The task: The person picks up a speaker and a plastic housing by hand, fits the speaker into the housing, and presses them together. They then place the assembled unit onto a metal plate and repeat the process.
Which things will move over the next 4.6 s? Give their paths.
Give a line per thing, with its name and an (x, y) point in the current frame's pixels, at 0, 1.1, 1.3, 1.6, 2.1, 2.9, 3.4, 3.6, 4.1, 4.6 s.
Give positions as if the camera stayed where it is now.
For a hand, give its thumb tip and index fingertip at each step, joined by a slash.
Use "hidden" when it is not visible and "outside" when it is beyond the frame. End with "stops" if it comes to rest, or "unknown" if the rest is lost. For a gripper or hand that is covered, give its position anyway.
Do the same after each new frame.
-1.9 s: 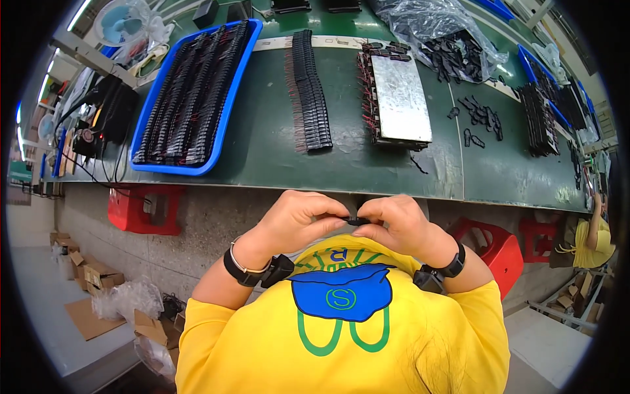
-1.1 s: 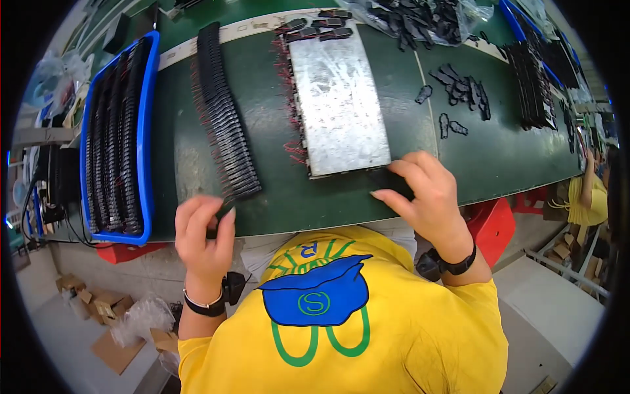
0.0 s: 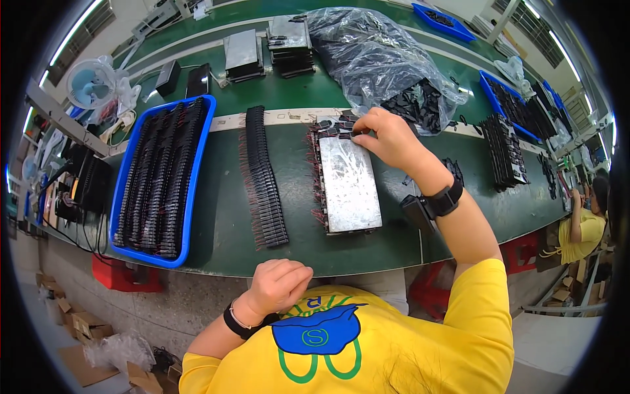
black speaker with red wires: (349, 134) (341, 263) (341, 262) (341, 264) (349, 268) (344, 266) (345, 272) (342, 271) (342, 271) (348, 280)
left hand: (307, 275)/(308, 273) (324, 258)/(327, 250) (330, 262)/(331, 255) (334, 273)/(337, 262) (333, 276)/(335, 261) (336, 268)/(337, 259) (334, 274)/(336, 268) (331, 272)/(333, 263) (332, 264)/(335, 262) (327, 271)/(329, 273)
right hand: (360, 141)/(358, 129) (346, 270)/(349, 257) (346, 268)/(348, 256) (345, 270)/(344, 256) (345, 274)/(347, 261) (347, 273)/(349, 260) (346, 278)/(349, 268) (348, 279)/(351, 270) (350, 277)/(353, 271) (367, 271)/(373, 257)

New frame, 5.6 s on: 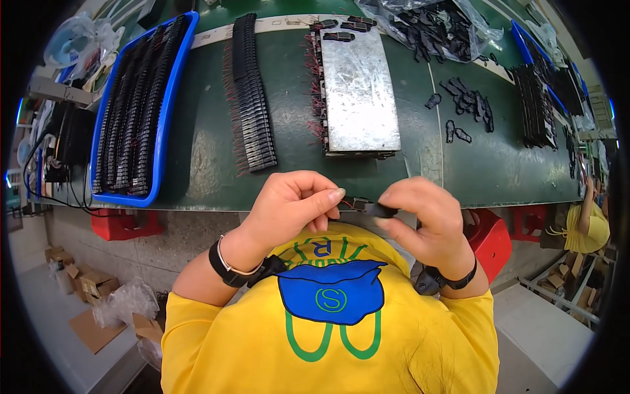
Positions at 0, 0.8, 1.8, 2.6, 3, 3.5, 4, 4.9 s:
black speaker with red wires: (360, 205) (352, 213) (348, 223) (345, 222) (342, 224) (346, 226) (348, 218) (341, 217)
black plastic housing: (380, 210) (363, 216) (354, 224) (350, 223) (346, 223) (349, 225) (351, 218) (344, 217)
left hand: (337, 194)/(339, 199) (337, 204)/(344, 211) (333, 218)/(338, 220) (332, 232)/(332, 221) (328, 230)/(327, 218) (334, 233)/(332, 220) (333, 223)/(333, 215) (332, 235)/(336, 209)
right hand: (392, 213)/(397, 195) (364, 223)/(370, 207) (363, 231)/(365, 217) (356, 230)/(358, 213) (354, 233)/(355, 214) (355, 233)/(357, 220) (353, 226)/(362, 216) (352, 228)/(350, 210)

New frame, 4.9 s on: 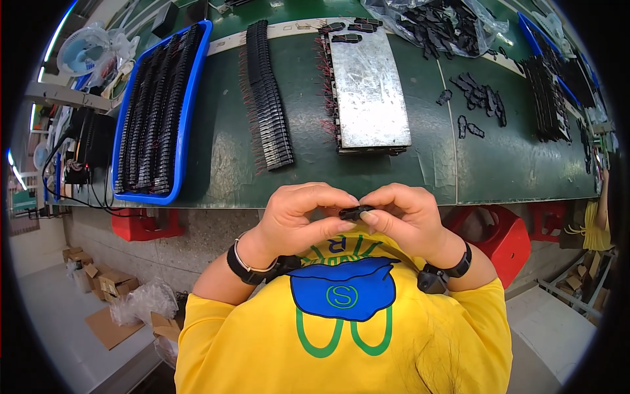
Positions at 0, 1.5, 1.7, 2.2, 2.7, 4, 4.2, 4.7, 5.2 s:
black speaker with red wires: (354, 212) (359, 214) (355, 217) (351, 197) (340, 200) hidden hidden hidden hidden
black plastic housing: (357, 212) (362, 214) (357, 217) (354, 197) (343, 200) hidden hidden hidden hidden
left hand: (346, 230)/(349, 204) (345, 220)/(344, 210) (347, 220)/(346, 208) (332, 195)/(336, 193) (329, 203)/(329, 195) (294, 200)/(284, 161) (307, 197)/(275, 134) (304, 132)/(274, 72) (305, 181)/(309, 121)
right hand: (365, 223)/(363, 205) (362, 228)/(363, 205) (364, 228)/(366, 211) (359, 204)/(355, 183) (350, 208)/(348, 193) (440, 166)/(443, 162) (443, 166)/(445, 165) unknown

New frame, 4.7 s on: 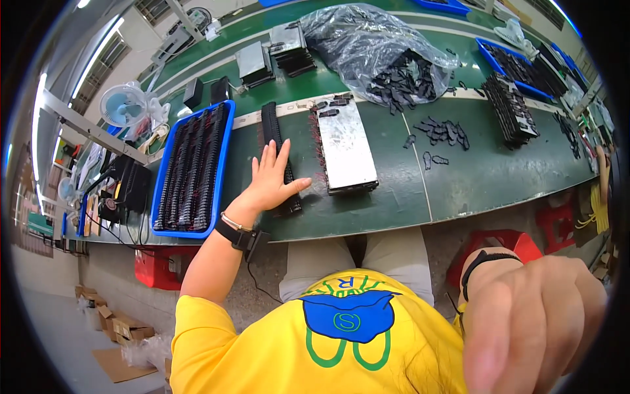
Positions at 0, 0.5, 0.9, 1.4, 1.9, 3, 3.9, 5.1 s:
row of black assembled units: (278, 158) (278, 158) (273, 153) (269, 145) (272, 140) stops
black speaker with red wires: (329, 113) (329, 113) (329, 113) (329, 113) (338, 117) (344, 232) stops
left hand: (309, 186)/(284, 142) (311, 222)/(311, 178) (299, 215)/(302, 176) (292, 236)/(292, 190) (285, 203)/(292, 176) (333, 235)/(338, 225) (334, 237)/(338, 224) (338, 239)/(339, 229)

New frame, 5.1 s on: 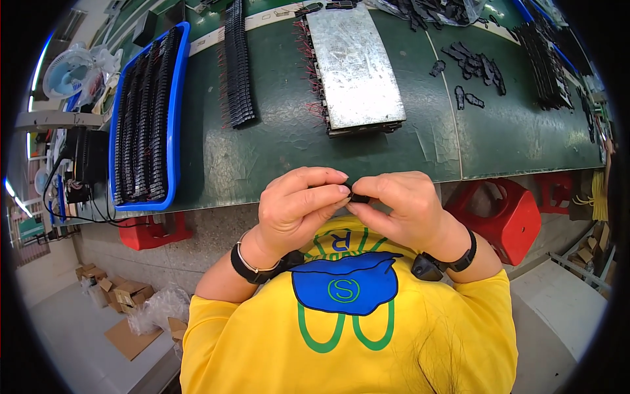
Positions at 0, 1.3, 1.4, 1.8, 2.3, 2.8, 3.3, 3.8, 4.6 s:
black speaker with red wires: (354, 195) (345, 189) (346, 188) (344, 188) (354, 190) (352, 182) (332, 160) (331, 153) (357, 180)
black plastic housing: (437, 68) (437, 68) (437, 68) (437, 68) (437, 68) hidden hidden hidden (427, 76)
left hand: (342, 200)/(345, 188) (333, 181)/(338, 179) (332, 180)/(339, 180) (333, 182)/(337, 184) (334, 187)/(336, 188) (332, 176)/(334, 178) (317, 157)/(319, 159) (314, 149)/(315, 150) (332, 177)/(336, 176)
right hand: (356, 205)/(360, 190) (360, 199)/(364, 192) (361, 197)/(365, 190) (362, 199)/(365, 183) (449, 85)/(446, 67) (434, 78)/(433, 73) (412, 72)/(412, 72) (409, 80)/(403, 74) (436, 81)/(433, 70)

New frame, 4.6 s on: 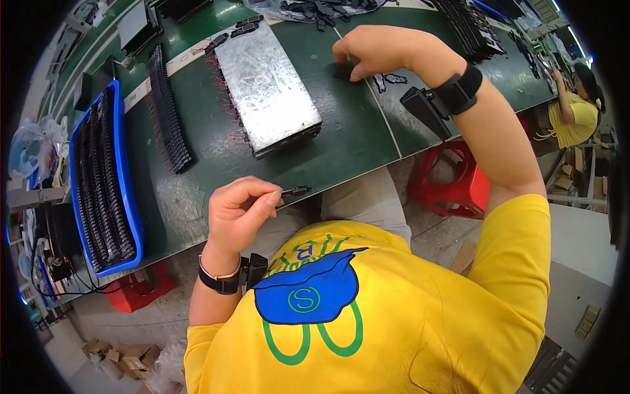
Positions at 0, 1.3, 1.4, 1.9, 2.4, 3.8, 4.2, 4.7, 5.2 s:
black speaker with red wires: (297, 191) (306, 187) (305, 190) (300, 193) (303, 199) (294, 209) (291, 213) (294, 213) (296, 208)
black plastic housing: (344, 71) (310, 196) (305, 195) (305, 193) (306, 199) (299, 208) (294, 211) (297, 212) (299, 207)
left hand: (273, 196)/(277, 194) (276, 186)/(284, 187) (278, 187)/(286, 187) (281, 191)/(292, 191) unknown
right hand: (354, 73)/(349, 63) (328, 198)/(319, 181) (320, 202)/(310, 186) (320, 199)/(310, 184) (323, 204)/(316, 189) (312, 212)/(306, 190) (305, 224)/(297, 202) (304, 218)/(301, 203) (308, 213)/(303, 204)

